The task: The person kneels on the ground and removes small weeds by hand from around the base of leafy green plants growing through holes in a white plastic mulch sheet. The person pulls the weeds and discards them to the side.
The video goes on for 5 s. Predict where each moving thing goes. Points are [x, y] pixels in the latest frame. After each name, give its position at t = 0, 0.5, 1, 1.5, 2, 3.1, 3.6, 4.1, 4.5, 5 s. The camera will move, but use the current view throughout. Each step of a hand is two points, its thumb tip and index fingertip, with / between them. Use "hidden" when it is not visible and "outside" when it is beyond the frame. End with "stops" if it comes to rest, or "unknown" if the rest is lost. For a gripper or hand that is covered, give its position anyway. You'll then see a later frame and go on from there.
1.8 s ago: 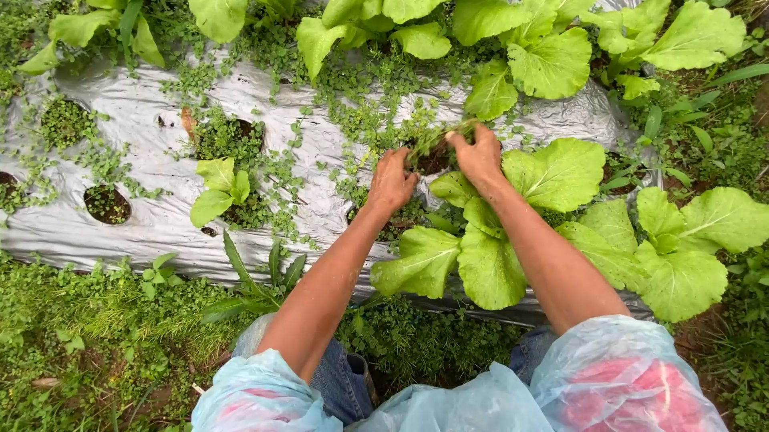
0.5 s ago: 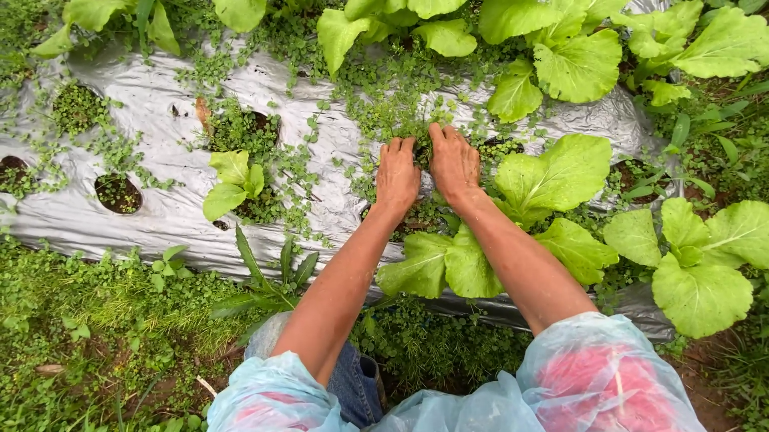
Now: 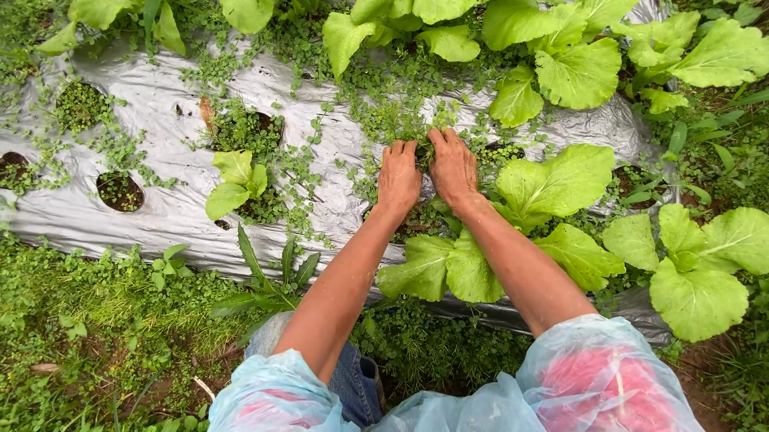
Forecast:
bunch of small green weeds: [416, 130] [422, 136] [456, 121] [499, 124] [499, 138] [483, 140] [435, 144] [427, 144] [443, 127] [427, 128]
right hand: [441, 157]/[430, 142] [439, 170]/[427, 153] [448, 135]/[456, 118] [503, 147]/[513, 125] [515, 158]/[510, 135] [495, 153]/[502, 132] [457, 172]/[451, 148] [432, 176]/[437, 141] [456, 154]/[463, 118] [445, 150]/[440, 125]

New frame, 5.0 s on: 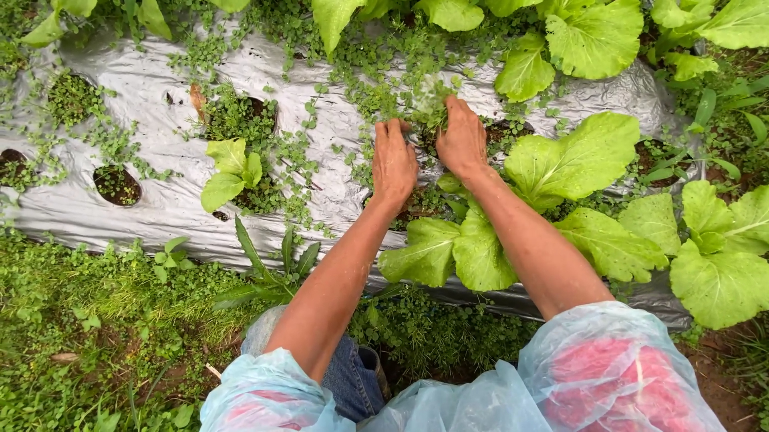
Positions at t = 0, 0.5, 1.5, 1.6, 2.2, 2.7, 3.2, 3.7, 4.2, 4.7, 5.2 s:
bunch of small green weeds: [428, 108] [414, 110] [409, 90] [399, 105] [398, 111] [449, 61] [422, 130] [418, 99] [410, 101] [418, 77] [371, 92]
left hand: [406, 147]/[405, 129] [403, 151]/[401, 121] [390, 142]/[394, 111] [399, 158]/[392, 116] [389, 147]/[378, 110] [405, 148]/[396, 122] [396, 147]/[395, 134] [395, 138]/[397, 136] [388, 133]/[390, 126] [371, 134]/[357, 111] [368, 143]/[352, 115]
right hand: [447, 132]/[442, 104] [440, 136]/[431, 108] [409, 124]/[413, 107] [408, 141]/[408, 104] [428, 148]/[415, 116] [432, 77]/[471, 57] [448, 153]/[440, 125] [428, 141]/[422, 110] [423, 137]/[414, 108] [419, 116]/[416, 91] [411, 112]/[391, 87]

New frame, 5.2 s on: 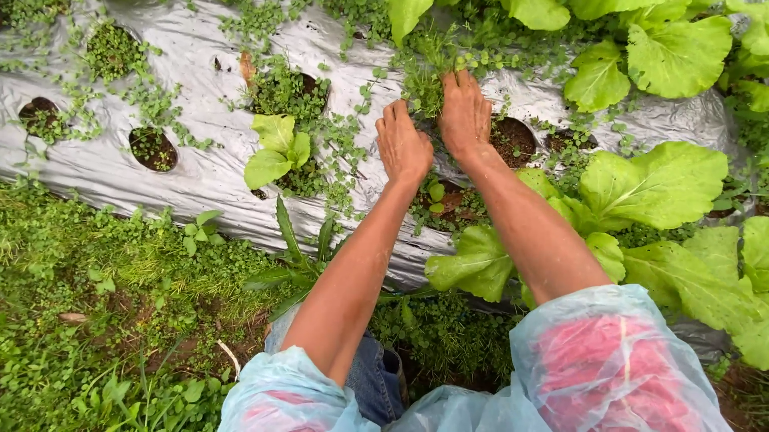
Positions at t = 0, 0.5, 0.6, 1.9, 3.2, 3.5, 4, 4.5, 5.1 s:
bunch of small green weeds: [427, 82] [450, 76] [451, 78] [419, 92] [495, 87] [450, 150] [412, 171] [472, 104] [615, 102]
left hand: [416, 135]/[404, 104] [412, 141]/[402, 102] [413, 141]/[404, 104] [411, 139]/[399, 101] [405, 143]/[406, 99] [398, 140]/[407, 101] [396, 140]/[399, 118] [400, 155]/[406, 150] [477, 182]/[482, 168]
right hand: [465, 108]/[448, 79] [458, 117]/[471, 72] [459, 119]/[473, 73] [463, 124]/[436, 91] [509, 132]/[500, 90] [455, 172]/[455, 154] [447, 175]/[418, 170] [477, 147]/[477, 120] [619, 143]/[647, 103]

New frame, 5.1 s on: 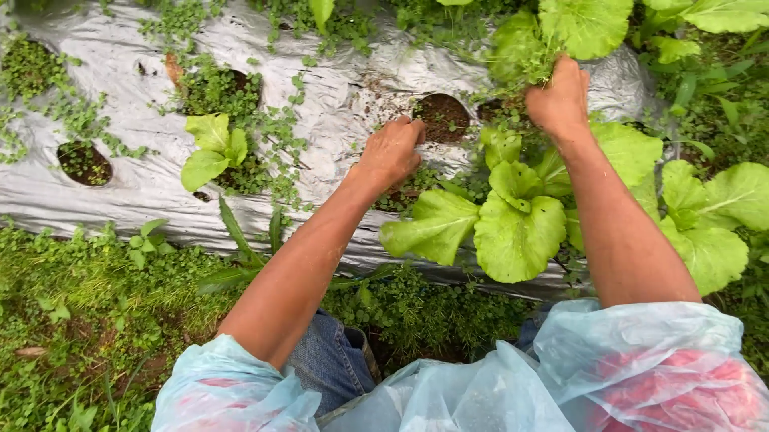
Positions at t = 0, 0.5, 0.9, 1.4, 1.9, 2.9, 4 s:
bunch of small green weeds: [524, 65] [501, 110] [499, 113] [507, 106] [524, 91] [463, 111] [526, 53]
left hand: [414, 157]/[417, 143] [482, 171]/[490, 152] [491, 208]/[504, 197] [479, 191]/[502, 167] [473, 196]/[495, 162] [453, 190]/[484, 152] [453, 189]/[482, 147]
right hand: [532, 103]/[553, 62] [529, 146]/[528, 122] [528, 147]/[524, 130] [522, 145]/[527, 116] [525, 136]/[538, 111] [518, 127]/[478, 97] [543, 86]/[579, 63]

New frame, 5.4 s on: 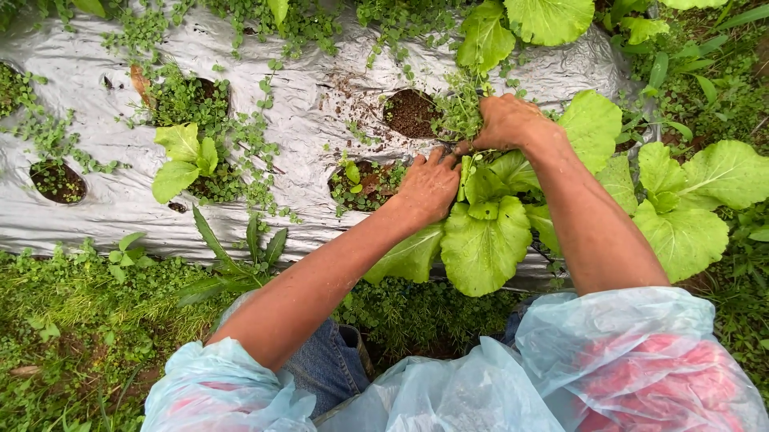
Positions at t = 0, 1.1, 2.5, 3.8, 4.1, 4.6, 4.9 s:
bunch of small green weeds: [460, 110] [392, 81] [292, 109] [290, 125] [289, 137] [284, 147] [282, 145]
left hand: [434, 193]/[455, 172] [361, 135]/[361, 135] [240, 142]/[246, 135] [255, 127]/[258, 134] [263, 202]/[250, 183] [257, 186]/[264, 181] [259, 191]/[261, 187]
right hand: [486, 147]/[486, 129] [420, 122]/[420, 62] [300, 149]/[320, 114] [300, 166]/[300, 142] [314, 177]/[308, 144] [307, 185]/[301, 148] [308, 179]/[295, 152]

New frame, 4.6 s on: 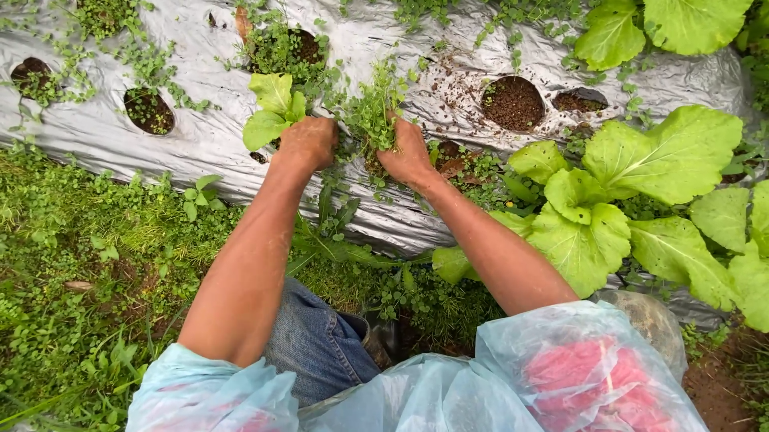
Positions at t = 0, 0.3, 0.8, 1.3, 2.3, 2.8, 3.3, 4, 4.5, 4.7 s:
bunch of small green weeds: [374, 114] [372, 112] [371, 111] [371, 110] [378, 108] [415, 75] [403, 44] [361, 49] [373, 52] [396, 59]
left hand: [328, 150]/[334, 146] [329, 156]/[330, 152] [314, 148]/[319, 150] [310, 148]/[303, 155] [353, 110]/[360, 99] [422, 95]/[403, 27] [392, 73]/[376, 23] [337, 93]/[335, 30] [343, 106]/[349, 44] [357, 114]/[375, 51]
right hand: [388, 157]/[388, 118] [390, 151]/[382, 122] [389, 151]/[384, 124] [381, 156]/[386, 116] [346, 141]/[396, 102] [399, 104]/[444, 92] [381, 92]/[388, 56] [387, 146]/[388, 124] [403, 119]/[396, 119] [422, 88]/[416, 75]

